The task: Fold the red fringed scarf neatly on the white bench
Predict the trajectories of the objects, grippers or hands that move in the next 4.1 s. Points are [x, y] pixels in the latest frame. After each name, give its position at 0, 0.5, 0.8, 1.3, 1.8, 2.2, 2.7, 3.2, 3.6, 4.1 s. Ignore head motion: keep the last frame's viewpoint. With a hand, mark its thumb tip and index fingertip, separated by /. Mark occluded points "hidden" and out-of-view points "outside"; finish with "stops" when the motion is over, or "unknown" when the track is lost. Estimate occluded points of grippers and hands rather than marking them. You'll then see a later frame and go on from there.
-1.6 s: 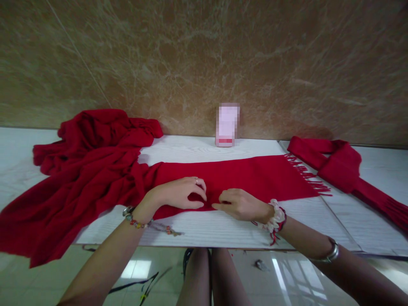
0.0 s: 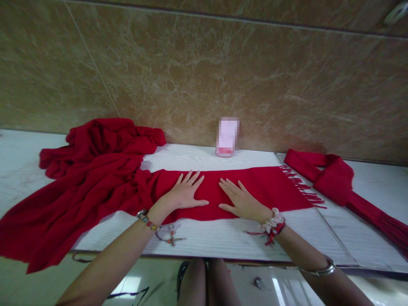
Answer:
red fringed scarf: [210, 192] [212, 194] [214, 194] [210, 193] [213, 193] [214, 194] [211, 194] [202, 192] [198, 191] [203, 189]
right hand: [219, 206]/[216, 184] [224, 189]/[220, 177] [268, 180]/[262, 173] [217, 209]/[212, 191] [280, 190]/[271, 183] [234, 185]/[229, 173] [255, 184]/[249, 174] [198, 219]/[193, 217] [198, 216]/[196, 217] [217, 211]/[210, 207]

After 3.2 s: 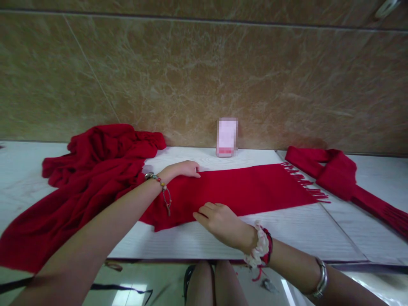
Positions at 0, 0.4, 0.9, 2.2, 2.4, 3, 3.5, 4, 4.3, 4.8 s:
red fringed scarf: [204, 193] [200, 192] [205, 191] [247, 205] [249, 205] [213, 195] [217, 187] [222, 188] [218, 186] [202, 178]
left hand: [198, 177]/[198, 176] [199, 174]/[197, 175] [209, 166]/[204, 166] [284, 160]/[284, 160] [297, 185]/[290, 169] [255, 179]/[257, 183] [245, 205]/[265, 206] [261, 226]/[265, 196] [196, 188]/[208, 190] [170, 177]/[173, 175]
right hand: [202, 221]/[197, 219] [202, 218]/[200, 219] [221, 211]/[213, 208] [324, 198]/[309, 189] [326, 198]/[309, 182] [320, 198]/[303, 189] [321, 199]/[303, 190] [324, 189]/[306, 184] [290, 188]/[281, 175] [289, 194]/[283, 185]

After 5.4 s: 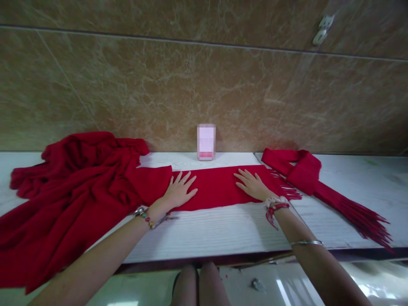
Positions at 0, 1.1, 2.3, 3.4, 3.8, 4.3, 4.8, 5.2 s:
red fringed scarf: [201, 187] [205, 190] [203, 190] [204, 190] [206, 191] [188, 193] [182, 191] [187, 187]
left hand: [195, 189]/[194, 177] [195, 184]/[196, 174] [197, 202]/[198, 180] unknown
right hand: [236, 183]/[231, 175] [236, 180]/[233, 173] [212, 191]/[217, 176] [223, 181]/[222, 172] [252, 173]/[252, 169] [200, 211]/[195, 203] [194, 205]/[192, 205] [201, 204]/[193, 199]

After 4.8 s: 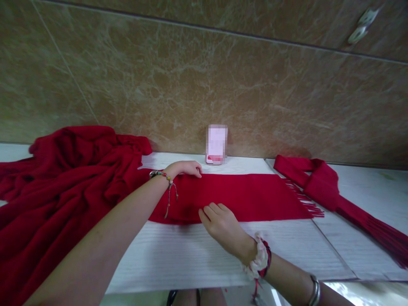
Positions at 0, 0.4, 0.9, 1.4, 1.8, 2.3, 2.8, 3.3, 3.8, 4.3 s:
red fringed scarf: [190, 198] [196, 195] [210, 195] [195, 192] [201, 194] [202, 195] [202, 195] [204, 194] [200, 195] [199, 195]
left hand: [198, 178]/[200, 178] [201, 174]/[204, 173] [222, 163]/[222, 158] [271, 155]/[275, 152] [278, 170]/[284, 169] [278, 175]/[281, 174] [280, 175]/[280, 175] [282, 179]/[283, 180] [280, 187]/[286, 182] [280, 186]/[284, 180]
right hand: [205, 216]/[202, 216] [214, 217]/[205, 211] [241, 214]/[229, 208] [327, 205]/[309, 206] [317, 215]/[306, 215] [309, 204]/[306, 205] [298, 201]/[295, 192] [296, 196]/[285, 186] [298, 206]/[285, 188] unknown

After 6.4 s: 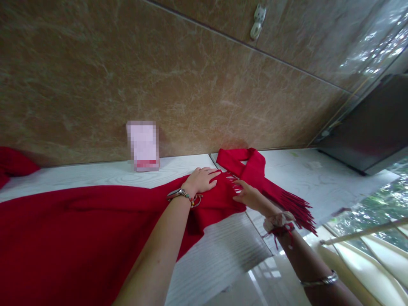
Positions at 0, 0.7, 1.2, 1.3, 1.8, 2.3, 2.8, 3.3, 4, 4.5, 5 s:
red fringed scarf: [127, 217] [128, 218] [120, 213] [112, 218] [70, 242] [49, 228] [96, 232] [91, 226] [83, 224] [68, 228] [81, 224]
left hand: [216, 181]/[221, 173] [216, 180]/[220, 173] [197, 204]/[202, 194] [185, 217]/[193, 203] [137, 239]/[145, 224] [124, 225]/[133, 218] [180, 203]/[176, 186] [169, 182]/[170, 181] [166, 196]/[171, 182] [160, 221]/[167, 200] [159, 224]/[165, 199]

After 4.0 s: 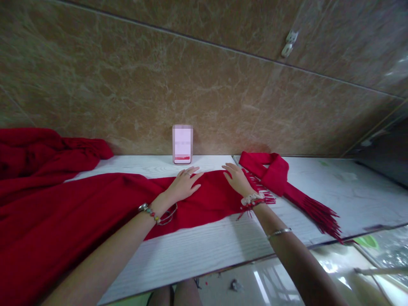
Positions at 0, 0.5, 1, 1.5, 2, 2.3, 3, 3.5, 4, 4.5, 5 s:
red fringed scarf: [143, 196] [136, 196] [141, 196] [142, 195] [144, 194] [139, 196] [130, 209] [127, 210] [134, 209] [133, 209] [143, 210]
left hand: [198, 185]/[202, 174] [195, 202]/[199, 188] [194, 205]/[197, 188] unknown
right hand: [225, 173]/[220, 168] [221, 184]/[220, 174] [231, 178]/[230, 171] [243, 194]/[236, 186] [247, 195]/[240, 185] [236, 193]/[229, 182] [195, 198]/[190, 186] [197, 194]/[193, 184] [197, 196]/[192, 187] [201, 203]/[191, 204] [210, 212]/[197, 210]

